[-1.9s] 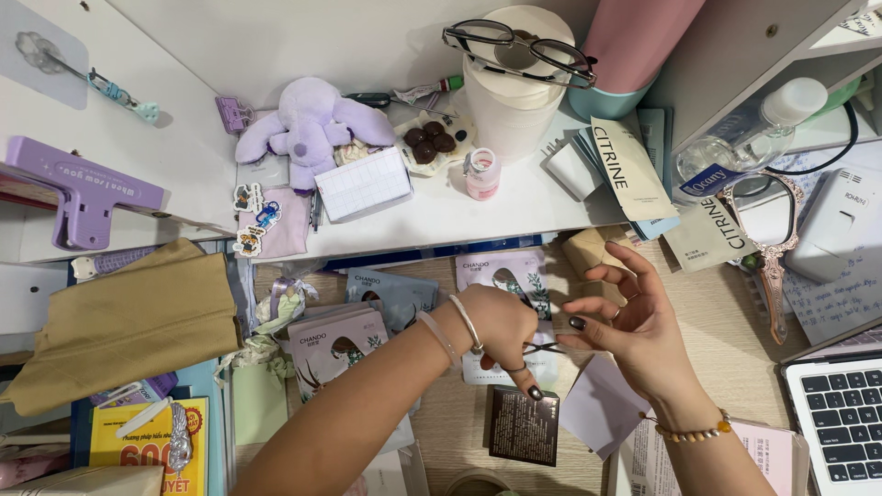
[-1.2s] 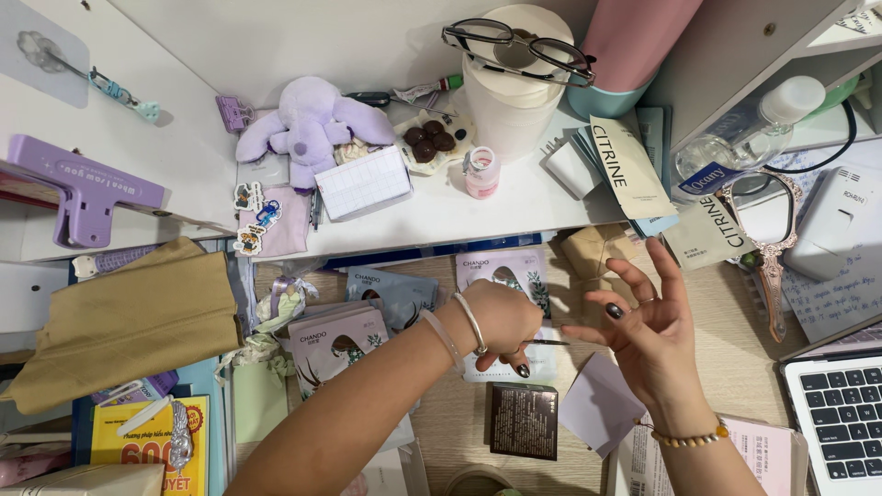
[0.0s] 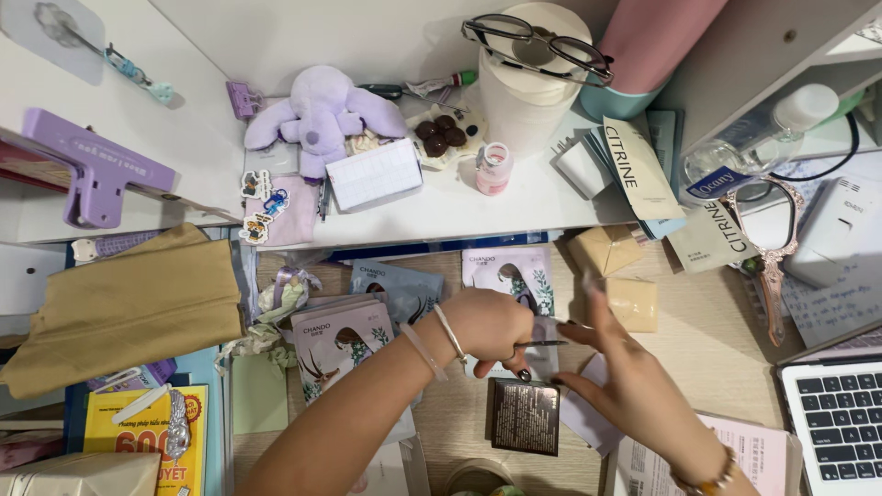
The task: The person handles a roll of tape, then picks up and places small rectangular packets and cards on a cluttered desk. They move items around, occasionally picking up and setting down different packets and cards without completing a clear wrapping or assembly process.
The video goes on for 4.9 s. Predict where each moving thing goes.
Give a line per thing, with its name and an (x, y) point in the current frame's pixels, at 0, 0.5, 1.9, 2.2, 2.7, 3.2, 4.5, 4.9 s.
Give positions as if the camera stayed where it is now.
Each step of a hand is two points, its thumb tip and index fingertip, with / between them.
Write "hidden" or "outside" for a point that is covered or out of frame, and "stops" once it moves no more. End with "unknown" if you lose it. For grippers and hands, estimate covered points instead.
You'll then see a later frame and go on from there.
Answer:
small metal scissors: (539, 343) (481, 372) hidden hidden hidden hidden (332, 317) (300, 265)
dark brown Citrine box: (525, 416) (525, 416) (522, 455) (544, 490) (544, 490) (536, 451) (508, 401) (508, 401)
lilac Chando face mask packet: (510, 300) (510, 300) (562, 341) (578, 333) (564, 313) (544, 302) stops
left hand: (522, 369)/(494, 365) (480, 405)/(451, 405) (491, 384)/(485, 377) (558, 366)/(545, 325) (524, 313)/(518, 287) (534, 430)/(530, 401) (371, 298)/(342, 297) (335, 244)/(297, 257)
right hand: (560, 378)/(597, 278) (561, 368)/(520, 314) (603, 439)/(522, 425) (613, 428)/(524, 417) (656, 471)/(535, 441) (678, 470)/(554, 425) (638, 377)/(579, 304) (658, 337)/(597, 291)

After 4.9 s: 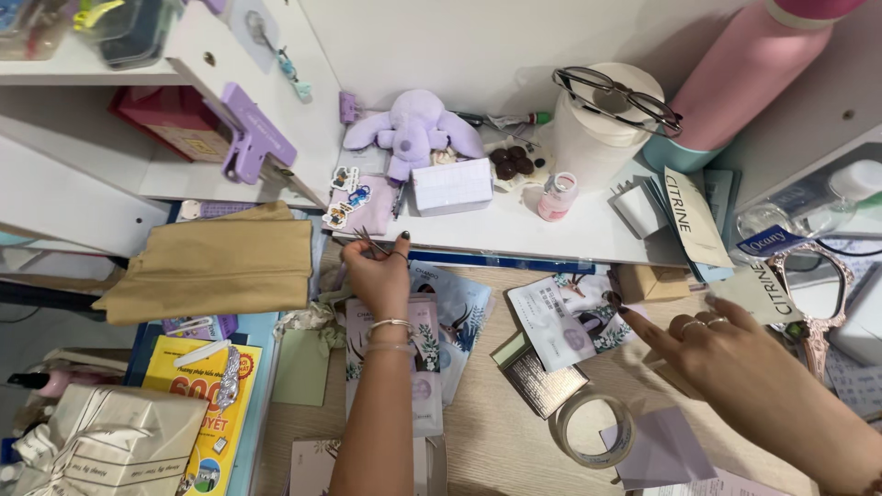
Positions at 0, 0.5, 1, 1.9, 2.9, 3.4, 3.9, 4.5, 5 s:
small metal scissors: (373, 248) (652, 479) outside hidden hidden hidden hidden hidden hidden
roll of clear tape: (594, 430) (619, 405) (530, 455) (516, 425) (546, 434) stops
left hand: (406, 235)/(372, 241) (626, 458)/(629, 429) outside/(524, 478) (526, 425)/(496, 395) (556, 359)/(540, 350) (517, 386)/(493, 349) (557, 389)/(562, 341) (542, 330)/(539, 319) (443, 292)/(440, 299)
right hand: (689, 357)/(637, 308) (709, 353)/(626, 299) (689, 365)/(657, 360) (658, 351)/(598, 287) (654, 354)/(630, 279) (641, 360)/(615, 304) (650, 351)/(599, 288) (669, 355)/(626, 270) (671, 359)/(646, 283)

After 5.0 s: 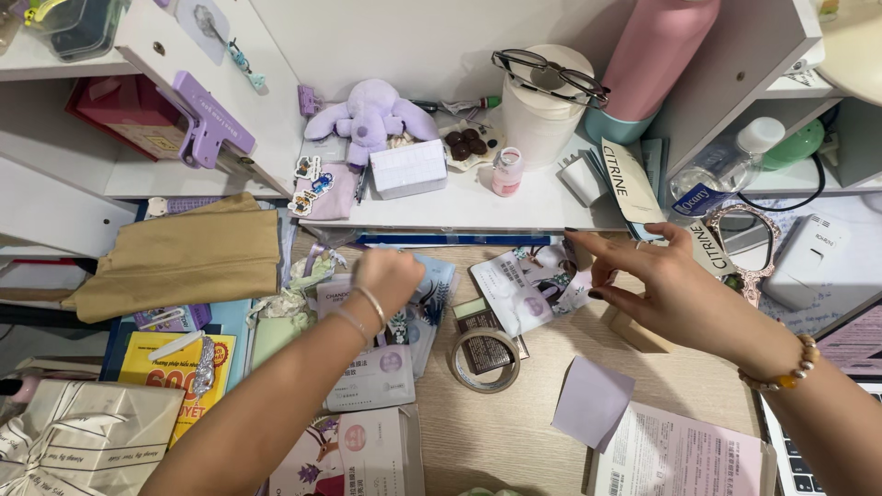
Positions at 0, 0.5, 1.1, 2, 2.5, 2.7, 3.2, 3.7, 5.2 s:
roll of clear tape: (484, 360) (448, 361) (520, 318) (451, 368) (268, 405) stops
lavender paper sheet: (593, 402) (593, 402) (593, 402) (593, 402) (593, 402) (593, 402) (593, 402) (593, 402) (561, 444)
left hand: (402, 272)/(400, 279) (484, 382)/(479, 380) (508, 361)/(514, 349) (409, 427)/(418, 411) (437, 373)/(434, 350) (507, 351)/(505, 343) (417, 228)/(416, 238) (457, 264)/(459, 271) (502, 386)/(479, 307)
right hand: (592, 301)/(564, 235) (638, 286)/(618, 215) (575, 310)/(565, 245) (545, 334)/(533, 272) (608, 374)/(563, 288) (587, 391)/(554, 312) (580, 353)/(605, 281) (678, 333)/(669, 250) (580, 404)/(579, 398)

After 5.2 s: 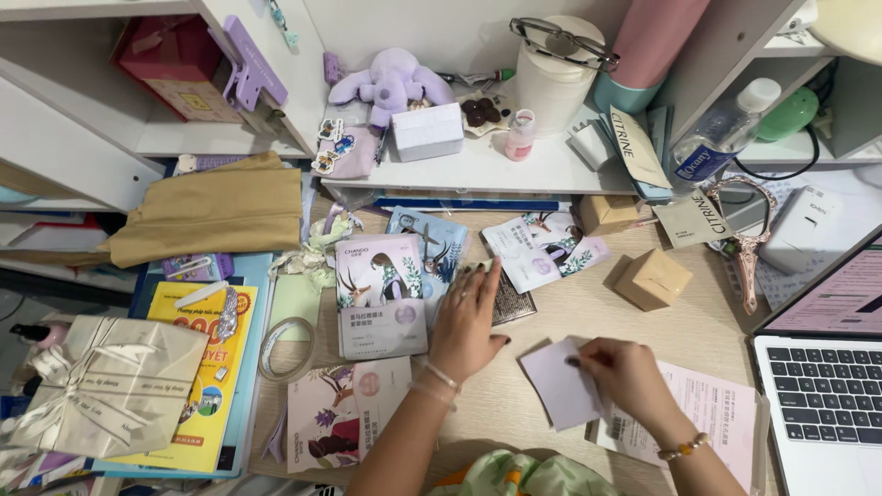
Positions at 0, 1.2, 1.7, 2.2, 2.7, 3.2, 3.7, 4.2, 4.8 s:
dark brown Citrine box: (510, 299) (518, 348) (563, 321) (566, 324) (602, 307) (579, 320) (579, 318) (582, 320) (572, 324)
pale green paper sheet: hidden (547, 355) (565, 317) (566, 319) (589, 338) (564, 338) (564, 341) (569, 345) (569, 367)
lavender paper sheet: (562, 383) (561, 349) stops
left hand: (507, 338)/(489, 259) (524, 355)/(487, 266) (514, 318)/(492, 266) (528, 317)/(499, 275) (536, 323)/(505, 296) (521, 303)/(484, 268) (522, 305)/(482, 271) (529, 310)/(490, 275) (559, 336)/(533, 298)
right hand: (580, 360)/(578, 356) (582, 382)/(568, 315) (577, 341)/(574, 307) (595, 316)/(594, 273) (607, 323)/(621, 282) (582, 340)/(606, 296) (590, 337)/(604, 296) (631, 316)/(605, 296) (584, 325)/(547, 306)

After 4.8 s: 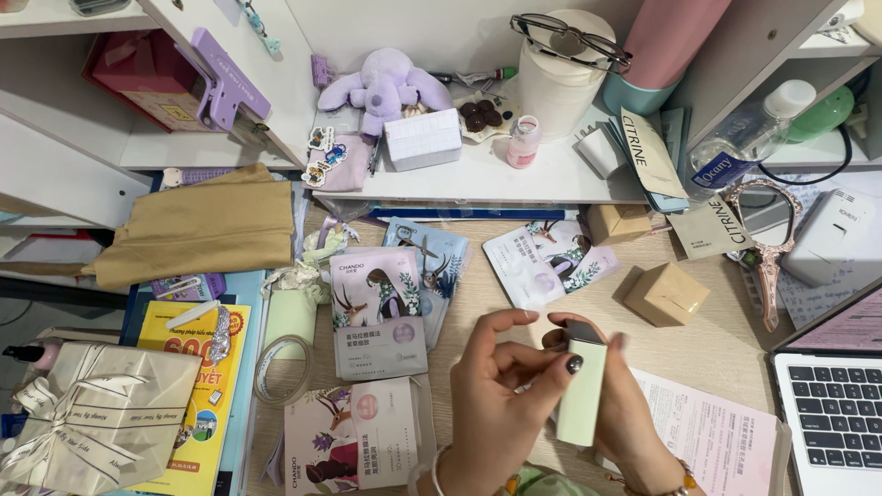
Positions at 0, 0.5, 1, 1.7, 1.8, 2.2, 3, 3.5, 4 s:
dark brown Citrine box: (584, 344) (592, 346) (593, 347) (619, 344) (620, 344) (626, 343) (634, 355) (547, 321) (477, 351)
pale green paper sheet: (582, 394) (597, 403) (591, 410) (628, 371) (630, 372) (630, 372) (617, 381) (537, 345) hidden
lavender paper sheet: (574, 430) (574, 430) (574, 430) (574, 430) (574, 430) (574, 430) (574, 430) (574, 430) (533, 410)
left hand: (571, 366)/(541, 322) (581, 370)/(550, 332) (584, 368)/(553, 337) (602, 396)/(588, 395) (605, 392)/(589, 394) (602, 379)/(576, 400) (590, 379)/(600, 360) (510, 345)/(507, 325) (465, 370)/(471, 363)
right hand: (597, 347)/(557, 322) (608, 363)/(561, 329) (613, 370)/(567, 323) (664, 362)/(621, 305) (665, 361)/(624, 305) (660, 367)/(637, 307) (641, 367)/(625, 340) (564, 339)/(556, 320) (567, 397)/(575, 366)

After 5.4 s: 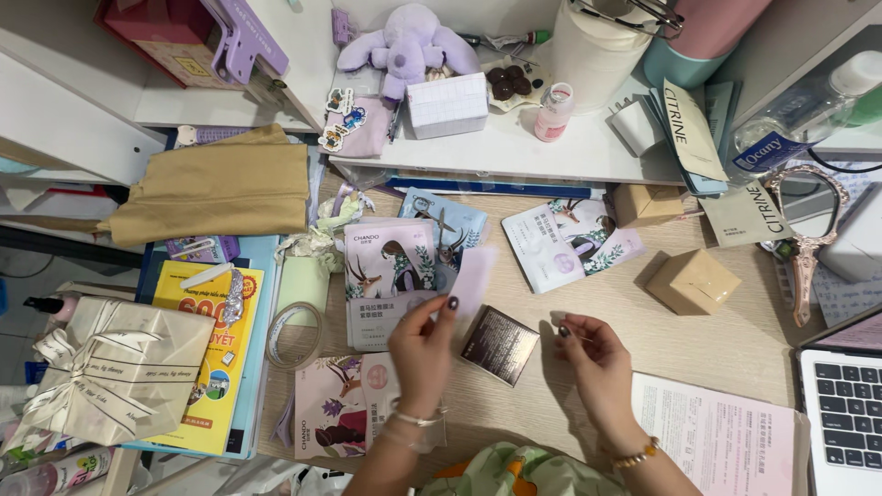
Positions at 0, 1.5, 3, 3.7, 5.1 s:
dark brown Citrine box: (499, 344) (586, 327) (628, 372) (652, 363) hidden
lavender paper sheet: (469, 287) (555, 349) (615, 416) (647, 415) (657, 296)
left hand: (459, 312)/(457, 309) (528, 346)/(517, 319) (551, 367)/(549, 361) (582, 397)/(580, 353) (531, 214)/(540, 228)
right hand: (558, 344)/(559, 326) (589, 391)/(602, 314) (646, 419)/(626, 364) (680, 424)/(656, 356) (716, 317)/(679, 306)

